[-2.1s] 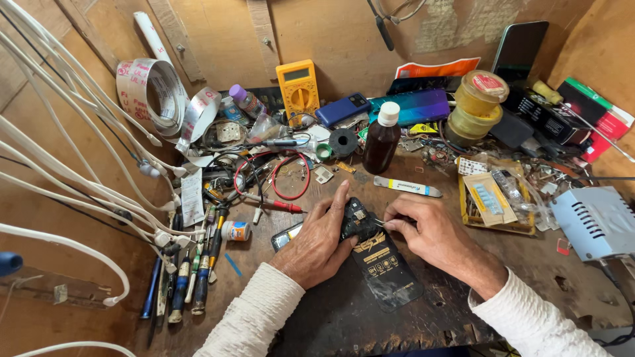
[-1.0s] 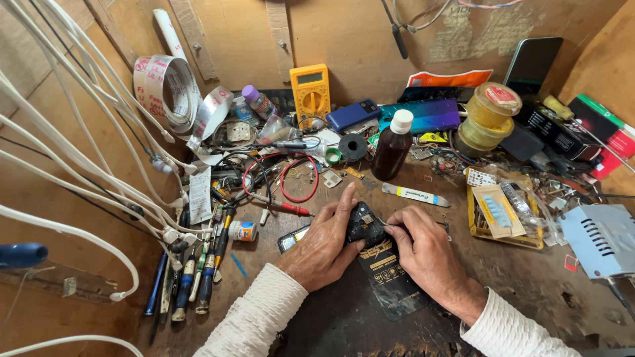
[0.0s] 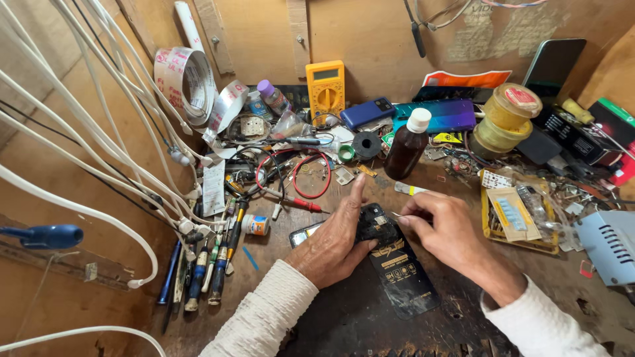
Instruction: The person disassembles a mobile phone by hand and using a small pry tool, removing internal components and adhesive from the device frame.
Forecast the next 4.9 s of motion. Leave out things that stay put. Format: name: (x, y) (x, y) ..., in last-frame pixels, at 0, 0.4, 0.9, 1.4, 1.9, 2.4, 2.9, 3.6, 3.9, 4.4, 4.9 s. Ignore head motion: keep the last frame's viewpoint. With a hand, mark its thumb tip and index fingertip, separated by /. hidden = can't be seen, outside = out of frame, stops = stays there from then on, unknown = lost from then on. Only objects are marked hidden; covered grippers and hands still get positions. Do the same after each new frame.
left hand: (374, 246)/(359, 175) (373, 246)/(360, 175) (372, 246)/(360, 176) (373, 248)/(359, 176) (373, 249)/(358, 178) (371, 249)/(350, 173) (372, 245)/(356, 176) (373, 246)/(357, 175) (373, 246)/(357, 175) (372, 250)/(355, 174) (370, 247)/(343, 173)

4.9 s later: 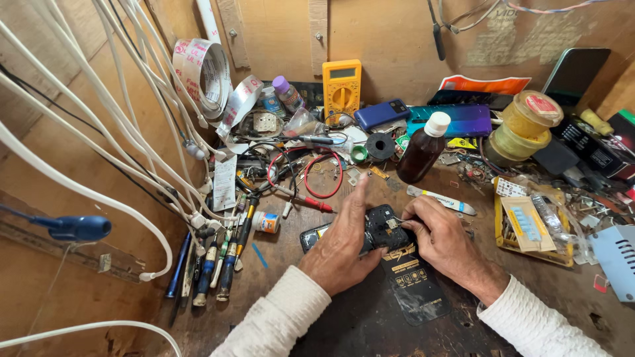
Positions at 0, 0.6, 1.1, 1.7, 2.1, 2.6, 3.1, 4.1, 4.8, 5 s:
metal tweezers: (405, 222) (410, 223) (413, 219) stops
left hand: (383, 251)/(361, 175) (377, 255)/(347, 183) (381, 255)/(343, 184) (379, 255)/(343, 184) (381, 256)/(345, 185) (383, 257)/(348, 186) (381, 255)/(352, 186) (384, 255)/(355, 190) (384, 260)/(362, 192) (384, 261)/(365, 194)
right hand: (408, 223)/(409, 217) (413, 222)/(414, 216) (416, 220)/(417, 213) (415, 219)/(420, 212) (418, 221)/(422, 214) (420, 219)/(422, 212) (417, 221)/(419, 213) (418, 222)/(417, 214) (421, 225)/(421, 215) (422, 226)/(421, 216)

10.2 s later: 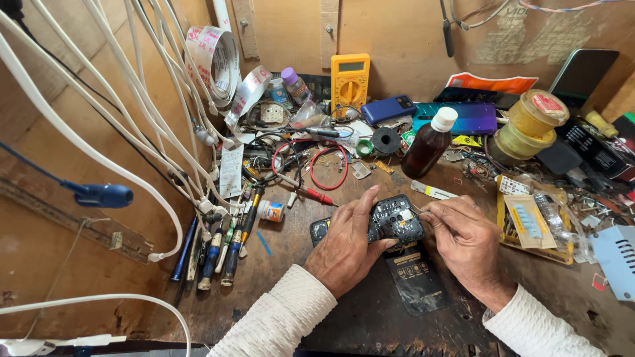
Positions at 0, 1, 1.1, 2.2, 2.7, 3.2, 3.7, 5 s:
left hand: (391, 245)/(372, 186) (390, 240)/(373, 185) (391, 237)/(373, 181) (389, 247)/(380, 195) (391, 244)/(376, 192) (390, 247)/(375, 192) (391, 252)/(375, 192) (391, 248)/(357, 176)
right hand: (430, 212)/(426, 206) (422, 217)/(422, 210) (422, 216)/(421, 209) (423, 219)/(423, 211) (427, 218)/(427, 210) (427, 217)/(426, 211) (431, 219)/(433, 214) (420, 226)/(421, 217)

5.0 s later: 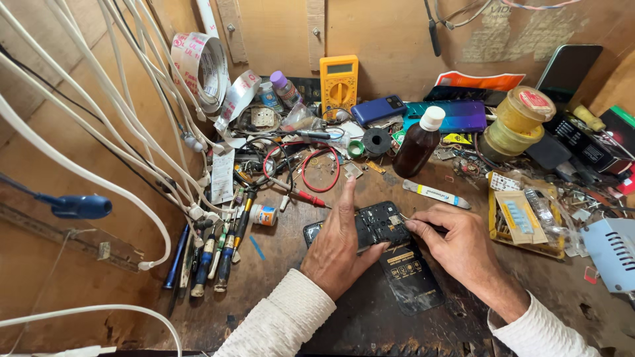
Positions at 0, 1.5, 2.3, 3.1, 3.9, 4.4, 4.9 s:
opened black phone: (373, 228) (379, 217) (377, 219) (374, 222) (364, 211) (364, 213) (364, 224)
metal tweezers: (414, 221) (448, 205) (441, 210) (425, 216) (440, 190) (441, 190) (465, 197)
left hand: (383, 248)/(347, 178) (384, 246)/(346, 186) (386, 246)/(347, 183) (385, 245)/(353, 186) (379, 238)/(326, 183) (379, 240)/(330, 185) (377, 248)/(347, 187)
right hand: (412, 225)/(413, 217) (440, 207)/(442, 203) (433, 211)/(437, 206) (416, 221)/(417, 210) (437, 191)/(440, 185) (433, 191)/(442, 175) (394, 239)/(390, 217)

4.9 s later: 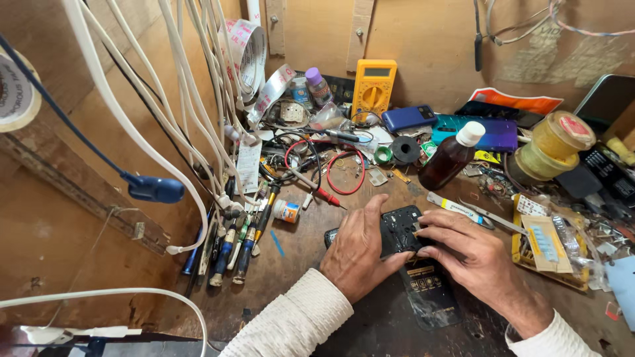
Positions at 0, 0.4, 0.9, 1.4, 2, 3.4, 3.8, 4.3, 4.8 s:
opened black phone: (393, 233) (394, 235) (397, 237) (393, 239) (393, 241) (392, 242) (393, 243) (395, 244) (401, 243)
left hand: (403, 259)/(381, 194) (403, 260)/(387, 195) (405, 261)/(387, 198) (396, 271)/(376, 196) (395, 271)/(379, 199) (392, 273)/(377, 201) (393, 274)/(379, 203) (396, 272)/(380, 204) (396, 270)/(383, 210)
right hand: (422, 251)/(421, 228) (421, 254)/(416, 230) (430, 257)/(419, 237) (432, 256)/(418, 236) (429, 254)/(422, 233) (428, 254)/(423, 237) (427, 254)/(423, 237) (440, 256)/(425, 241) (438, 253)/(429, 239)

